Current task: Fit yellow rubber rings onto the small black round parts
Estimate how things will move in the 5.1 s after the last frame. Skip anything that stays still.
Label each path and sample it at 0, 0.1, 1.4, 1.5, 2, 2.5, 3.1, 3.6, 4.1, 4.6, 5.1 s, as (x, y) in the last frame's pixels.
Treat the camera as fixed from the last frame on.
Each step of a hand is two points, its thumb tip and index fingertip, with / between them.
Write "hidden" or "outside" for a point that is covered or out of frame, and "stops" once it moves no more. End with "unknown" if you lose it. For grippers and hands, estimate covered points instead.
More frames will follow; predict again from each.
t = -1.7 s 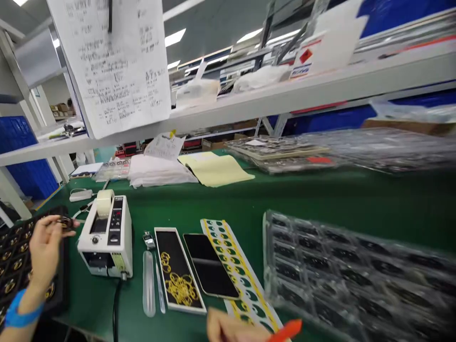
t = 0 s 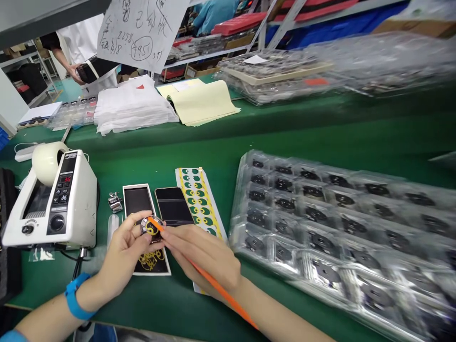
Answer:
orange plastic stick: (203, 273) (195, 274) (174, 261) (175, 254) (195, 251) (171, 241) (281, 163) (282, 164) (165, 230) (173, 286) (199, 225)
black round part: (151, 227) (149, 227) (149, 237) (151, 240) (147, 230) (122, 207) (123, 211) (132, 217) (141, 234) (150, 232) (156, 229)
yellow rubber ring: (151, 228) (149, 228) (150, 236) (151, 238) (159, 244) hidden hidden hidden hidden hidden hidden
black round cover: hidden hidden hidden hidden hidden hidden hidden hidden (148, 225) (155, 240) hidden
left hand: (158, 232)/(154, 214) (156, 229)/(153, 213) (156, 247)/(160, 228) (156, 251)/(163, 229) (151, 239)/(155, 217) (131, 215)/(124, 196) (136, 219)/(123, 198) (141, 226)/(133, 204) (164, 242)/(154, 248) (158, 231)/(149, 250) (160, 240)/(161, 212)
right hand: (171, 240)/(158, 238) (172, 245)/(155, 240) (162, 236)/(158, 238) (163, 235)/(159, 238) (168, 241)/(173, 255) (168, 234)/(159, 237) (282, 169)/(292, 172) (268, 175)/(284, 180) (150, 251)/(162, 246) (172, 250)/(153, 248) (166, 225)/(167, 237)

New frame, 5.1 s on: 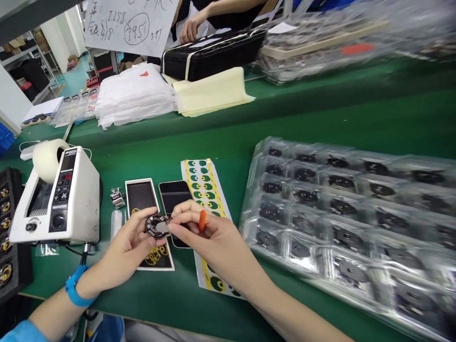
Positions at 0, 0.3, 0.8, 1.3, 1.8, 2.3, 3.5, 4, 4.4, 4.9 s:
orange plastic stick: (202, 221) (201, 222) (192, 226) (178, 230) (194, 268) (171, 264) (170, 263) (186, 272) (194, 258) (191, 254)
black round part: (157, 225) (160, 228) (160, 230) (155, 231) (147, 230) (154, 232) (152, 233) (147, 237) (148, 236) (149, 232)
left hand: (161, 237)/(163, 208) (161, 239)/(165, 212) (166, 241)/(168, 215) (165, 232)/(160, 221) (154, 229)/(153, 233) (166, 236)/(158, 224) (159, 236)/(154, 230) (156, 239)/(149, 236) (164, 241)/(151, 240) (164, 234)/(153, 236)
right hand: (167, 221)/(168, 233) (165, 223)/(168, 234) (167, 224)/(169, 235) (163, 225)/(166, 229) (171, 237)/(164, 239) (164, 230)/(160, 231) (164, 232)/(160, 237) (165, 235)/(160, 242) (160, 236)/(171, 256) (158, 232)/(173, 252)

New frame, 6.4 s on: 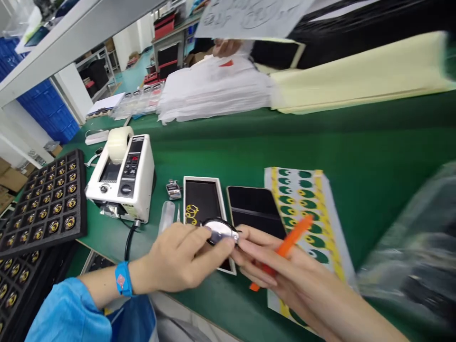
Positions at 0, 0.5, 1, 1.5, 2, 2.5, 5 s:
orange plastic stick: (283, 251) (287, 271) (292, 293) (297, 317) (299, 320) (309, 323) hidden
black round part: (219, 233) (223, 251) (227, 272) (232, 296) (232, 295) (235, 288) (287, 158)
left hand: (210, 254)/(232, 244) (106, 213)/(116, 220) (133, 226)/(131, 243) (210, 287)/(200, 301) (209, 286)/(197, 301) (188, 258)/(181, 267) (75, 172)/(71, 171)

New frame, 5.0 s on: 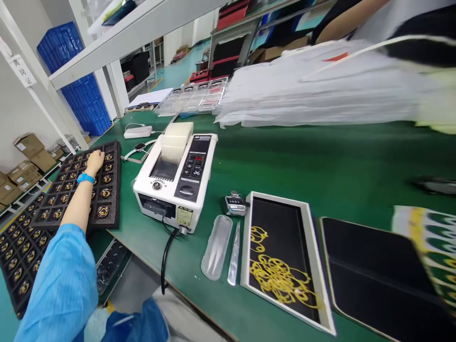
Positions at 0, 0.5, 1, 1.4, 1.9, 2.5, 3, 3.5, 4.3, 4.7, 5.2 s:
black round part: hidden (87, 137) (257, 296) (297, 323) (303, 319) (305, 316) (310, 329) (287, 327) (311, 335) (267, 293) (221, 261)
yellow rubber ring: hidden hidden (258, 295) (296, 321) (300, 316) (304, 317) (313, 327) (286, 322) outside outside (407, 330)
left hand: (109, 158)/(105, 157) (95, 136)/(94, 134) (252, 293)/(259, 278) (280, 319)/(294, 297) (297, 317)/(296, 294) (303, 321)/(289, 289) (319, 330)/(299, 307) (310, 332)/(287, 319) outside/(347, 333) (261, 305)/(275, 285) (230, 270)/(223, 250)

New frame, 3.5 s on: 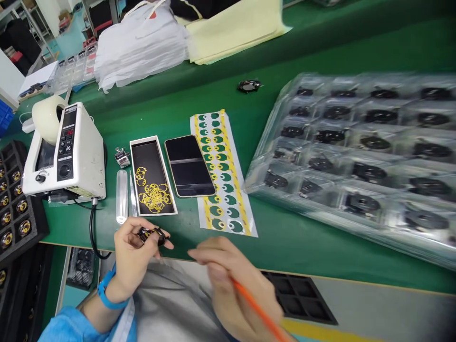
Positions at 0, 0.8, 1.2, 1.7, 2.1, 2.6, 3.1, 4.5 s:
orange plastic stick: (234, 267) (193, 248) (232, 257) (216, 182) (211, 193) (194, 192) (161, 180) (322, 116)
black round part: (152, 236) (160, 231) (146, 219) (113, 219) (112, 220) (110, 224) (113, 229) (110, 212)
yellow rubber ring: (151, 233) (164, 247) (172, 256) (192, 194) hidden hidden hidden hidden
left hand: (160, 230)/(152, 230) (161, 240)/(167, 219) (147, 229)/(147, 211) (118, 222)/(114, 210) (116, 222)/(112, 209) (112, 226)/(110, 213) (116, 232)/(113, 219) (110, 213)/(116, 202)

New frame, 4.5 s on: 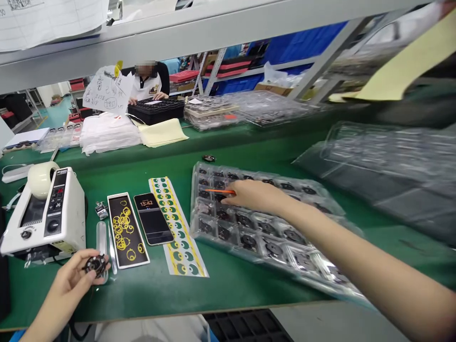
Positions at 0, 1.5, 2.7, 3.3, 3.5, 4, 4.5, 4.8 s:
orange plastic stick: (219, 192) (160, 247) (163, 224) (156, 228) (153, 230) (150, 223) (163, 261) (156, 241)
black round part: (95, 265) (127, 224) (138, 227) (137, 228) (136, 229) (136, 229) (128, 234) (132, 231)
black round cover: (222, 198) (138, 227) hidden hidden hidden hidden hidden hidden
left hand: (97, 266)/(100, 255) (135, 225)/(135, 238) (142, 235)/(141, 217) (141, 234)/(140, 219) (140, 233)/(139, 221) (140, 231)/(140, 223) (131, 232)/(132, 233) (142, 230)/(130, 233)
right hand: (222, 198)/(231, 200) (148, 240)/(130, 236) (142, 224)/(142, 234) (142, 225)/(143, 233) (142, 226)/(143, 231) (140, 225)/(144, 230) (144, 240)/(138, 244) (142, 228)/(136, 231)

